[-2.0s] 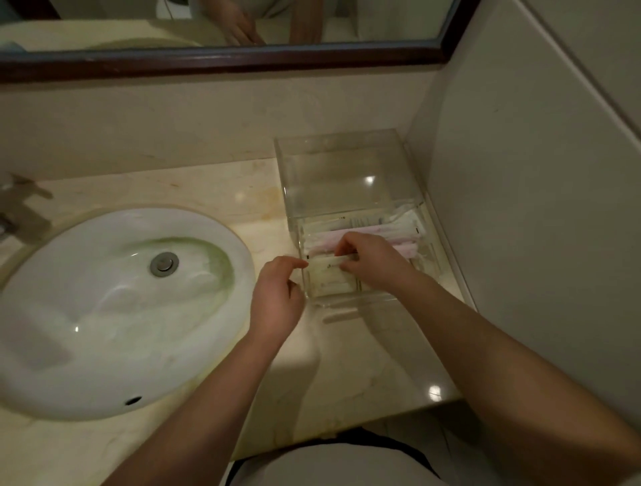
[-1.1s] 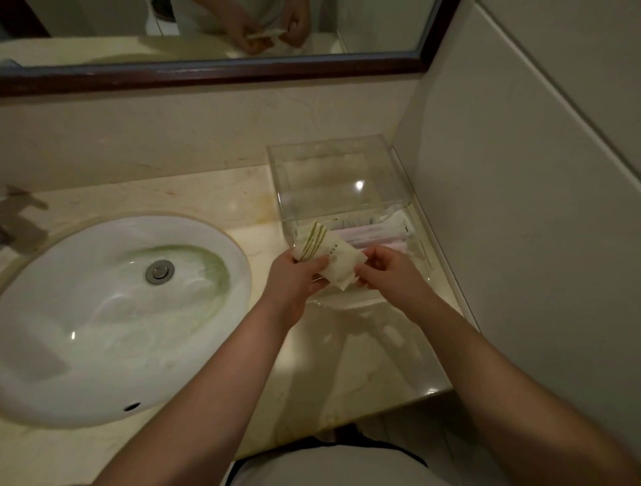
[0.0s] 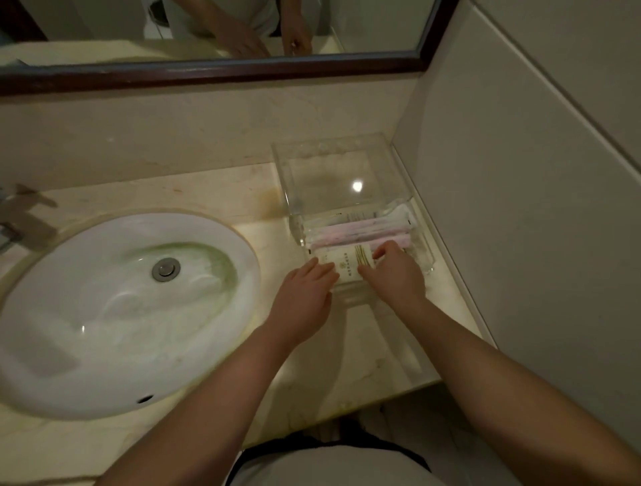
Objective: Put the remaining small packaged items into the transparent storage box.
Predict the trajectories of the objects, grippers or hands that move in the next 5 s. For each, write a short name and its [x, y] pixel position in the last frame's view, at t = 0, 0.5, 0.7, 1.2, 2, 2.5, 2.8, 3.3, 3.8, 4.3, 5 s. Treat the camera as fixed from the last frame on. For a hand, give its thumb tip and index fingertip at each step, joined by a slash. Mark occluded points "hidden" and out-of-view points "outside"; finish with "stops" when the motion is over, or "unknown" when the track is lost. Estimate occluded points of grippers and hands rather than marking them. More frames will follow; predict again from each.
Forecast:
white sachet with green stripes: hidden hidden outside outside outside outside outside [202, 383] [306, 275] [288, 239] [290, 244]
white sachet with green stripes: hidden outside outside outside outside outside outside [232, 425] [334, 289] [315, 244] [319, 242]
white sachet with green stripes: hidden outside outside outside outside outside outside [259, 412] [372, 289] [392, 251] [393, 255]
left hand: [325, 293]/[335, 271] [308, 303]/[320, 274] [240, 313]/[245, 280] outside outside outside outside [213, 375]/[228, 374] [320, 276]/[316, 276] [299, 237]/[298, 235] [303, 235]/[295, 232]
right hand: [359, 267]/[374, 259] [339, 274]/[351, 253] [272, 286]/[283, 252] outside outside outside outside [223, 431]/[227, 414] [372, 300]/[363, 288] [395, 266]/[396, 260] [405, 248]/[386, 245]

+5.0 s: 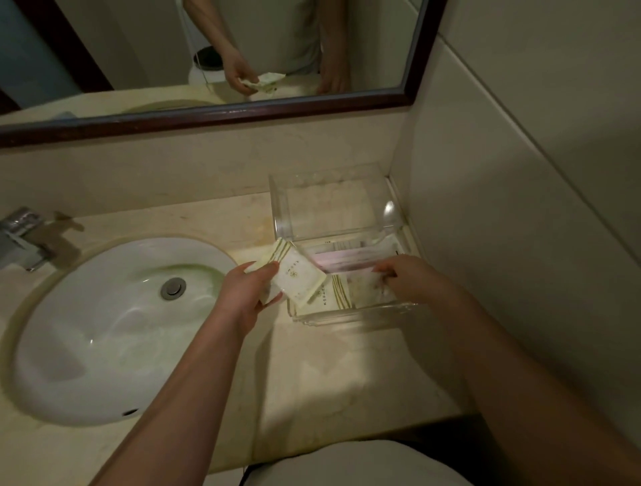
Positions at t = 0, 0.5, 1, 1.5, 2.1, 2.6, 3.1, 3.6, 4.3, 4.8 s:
white sachet with green stripes: [266, 273] [283, 280] [303, 267] [297, 269] [301, 260] [306, 270] [329, 291] [334, 289] [311, 241] [311, 241]
white sachet with green stripes: [294, 272] [310, 272] [371, 250] [392, 262] [395, 263] [389, 268] [379, 285] [368, 285] [358, 239] [358, 239]
left hand: [277, 265]/[273, 261] [293, 270]/[294, 267] [299, 273]/[299, 268] [295, 283]/[308, 252] [305, 265]/[306, 260] [297, 260]/[300, 259] [324, 270]/[322, 275] [321, 275]/[321, 265] [324, 301]/[307, 266] [286, 295]/[263, 271]
right hand: [387, 280]/[370, 276] [345, 278]/[355, 269] [375, 254]/[373, 254] [392, 247]/[385, 247] [395, 254]/[386, 247] [389, 261]/[380, 255] [374, 265]/[370, 267] [364, 277]/[361, 259] [357, 279]/[355, 252] unknown

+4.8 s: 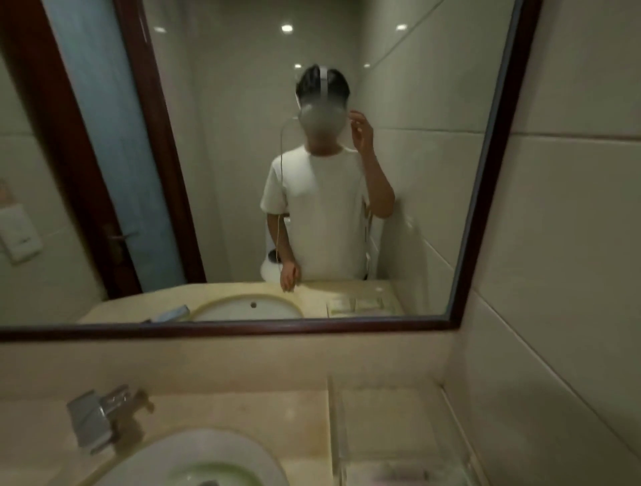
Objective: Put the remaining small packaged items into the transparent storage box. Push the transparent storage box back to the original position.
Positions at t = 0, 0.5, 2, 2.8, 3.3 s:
clear plastic storage box drawer: outside outside [403, 465] [399, 458] [398, 446]
left hand: outside outside outside [359, 476]/[337, 481] outside/[342, 460]

